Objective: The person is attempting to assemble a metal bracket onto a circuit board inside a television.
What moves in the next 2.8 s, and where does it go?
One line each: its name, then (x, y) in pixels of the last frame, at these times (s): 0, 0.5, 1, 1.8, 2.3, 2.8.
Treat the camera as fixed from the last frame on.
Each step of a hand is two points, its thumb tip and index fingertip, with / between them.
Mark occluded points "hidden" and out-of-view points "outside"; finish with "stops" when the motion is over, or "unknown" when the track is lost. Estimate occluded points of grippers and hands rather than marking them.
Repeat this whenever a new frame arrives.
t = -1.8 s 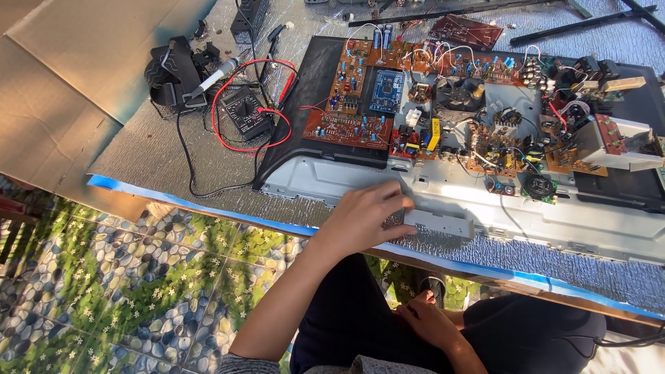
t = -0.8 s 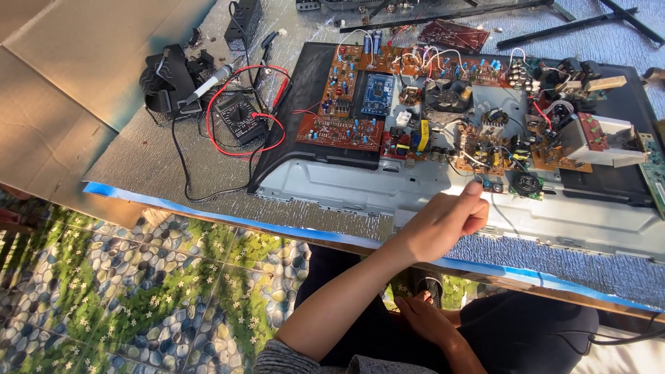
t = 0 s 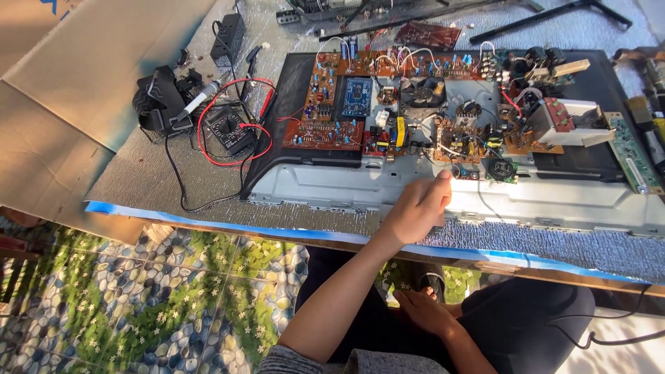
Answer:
silver U-shaped metal bracket: (387, 212) (387, 212) (418, 214) (406, 228) stops
left hand: (447, 174)/(431, 215) (455, 183)/(438, 224) (414, 223)/(405, 205) (394, 233)/(384, 209) (393, 226)/(378, 198) (391, 227)/(385, 202)
right hand: (395, 293)/(395, 301) (394, 292)/(398, 308) (393, 298)/(404, 312) stops

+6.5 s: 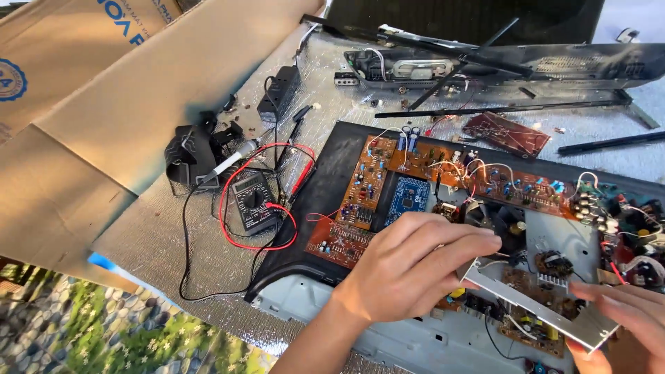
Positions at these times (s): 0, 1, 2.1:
silver U-shaped metal bracket: (530, 303) (421, 343) (439, 332)
left hand: (459, 291)/(490, 241) (427, 264)/(405, 297) (416, 228)/(402, 284)
right hand: (565, 347)/(594, 287) (493, 359)/outside (485, 364)/(468, 347)

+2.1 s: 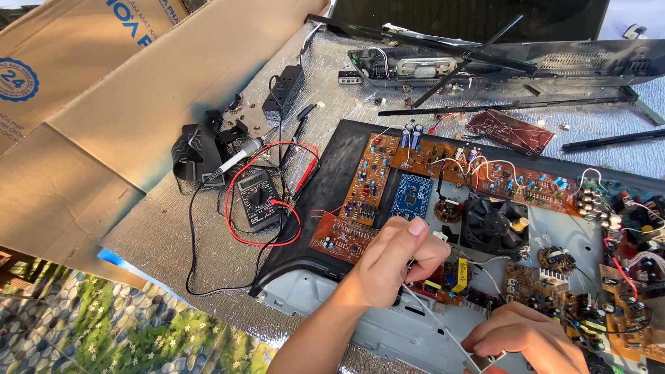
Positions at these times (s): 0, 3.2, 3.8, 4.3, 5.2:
silver U-shaped metal bracket: (442, 328) (567, 280) (612, 287) (571, 275) (557, 275)
left hand: (419, 226)/(405, 281) (534, 309)/(518, 231) (559, 355)/(551, 261) (529, 290)/(519, 253) (506, 264)/(518, 226)
right hand: (487, 360)/(472, 344) (614, 277)/(628, 276) outside/(650, 291) (597, 284)/(644, 274) (578, 295)/(601, 262)

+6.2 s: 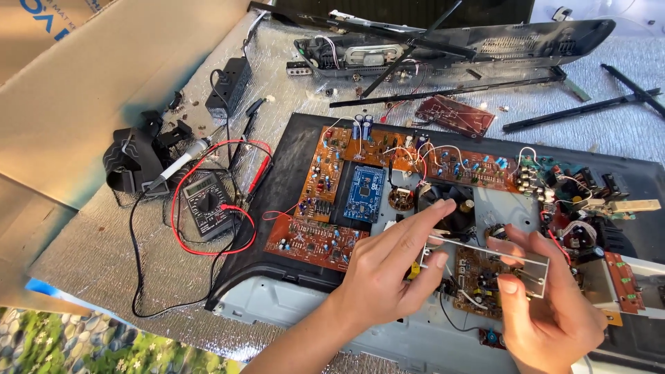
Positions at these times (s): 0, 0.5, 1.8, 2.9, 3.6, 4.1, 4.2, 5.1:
silver U-shaped metal bracket: (486, 251) (494, 252) (499, 251) (510, 251) (497, 250) (476, 245) (473, 244) (505, 245)
left hand: (439, 254)/(445, 211) (440, 257)/(449, 215) (451, 270)/(454, 220) (467, 287)/(460, 230) (459, 274)/(451, 224) (429, 241)/(435, 198) (427, 239)/(433, 197) (467, 285)/(456, 223)
right hand: (505, 272)/(533, 235) (523, 284)/(547, 229) (556, 294)/(547, 229) (541, 272)/(559, 225) (535, 282)/(550, 234) (503, 285)/(537, 238) (500, 283)/(533, 236) (536, 274)/(561, 221)

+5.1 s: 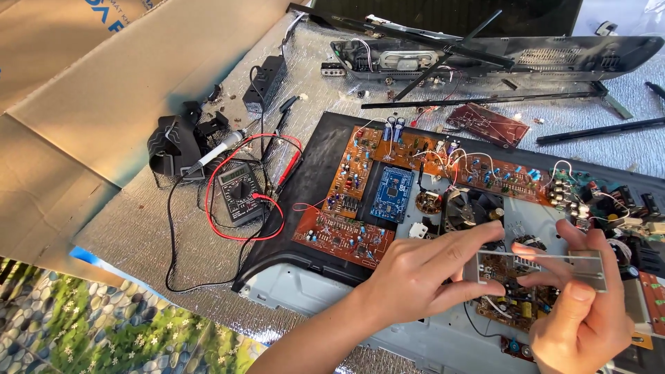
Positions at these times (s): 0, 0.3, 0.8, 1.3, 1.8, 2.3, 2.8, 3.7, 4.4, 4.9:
silver U-shaped metal bracket: (540, 257) (530, 256) (539, 261) (529, 259) (539, 270) (537, 293) (522, 314) (521, 322) (531, 301) (519, 304)
left hand: (498, 292)/(493, 229) (491, 293)/(490, 229) (493, 286)/(496, 230) (475, 273)/(484, 220) (494, 294)/(495, 240) (506, 324)/(489, 277) (518, 359)/(461, 294) outside/(458, 311) (505, 308)/(487, 271) (517, 332)/(516, 269)
right hand: (570, 289)/(600, 238) (562, 284)/(583, 232) (572, 284)/(598, 243) (567, 292)/(573, 245) (578, 293)/(584, 251) (572, 319)/(564, 284) (617, 337)/(543, 320) (614, 336)/(543, 317) (617, 353)/(607, 290) (545, 309)/(622, 285)

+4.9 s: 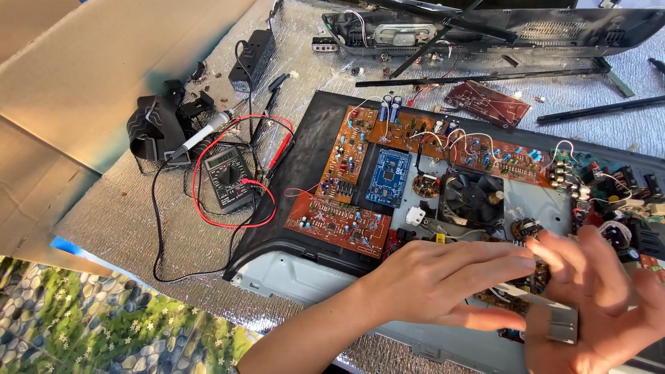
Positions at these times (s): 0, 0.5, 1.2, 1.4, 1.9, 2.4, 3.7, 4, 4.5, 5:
silver U-shaped metal bracket: (525, 296) (517, 302) (509, 312) (509, 303) (514, 284) (507, 273) (515, 267) stops
left hand: (522, 326)/(524, 262) outside/(499, 256) outside/(463, 244) (508, 351)/(525, 245) (507, 288)/(485, 277) (504, 284)/(492, 263) (510, 306)/(505, 263) (511, 307)/(511, 263) (513, 316)/(506, 264) (511, 308)/(508, 264)
right hand: (548, 298)/(637, 277) (597, 309)/outside (572, 292)/outside (540, 330)/(591, 276) (559, 324)/(568, 284) (535, 295)/(568, 269) (585, 307)/(578, 266) (588, 300)/(583, 268) (589, 299)/(581, 269) (590, 297)/(584, 274)

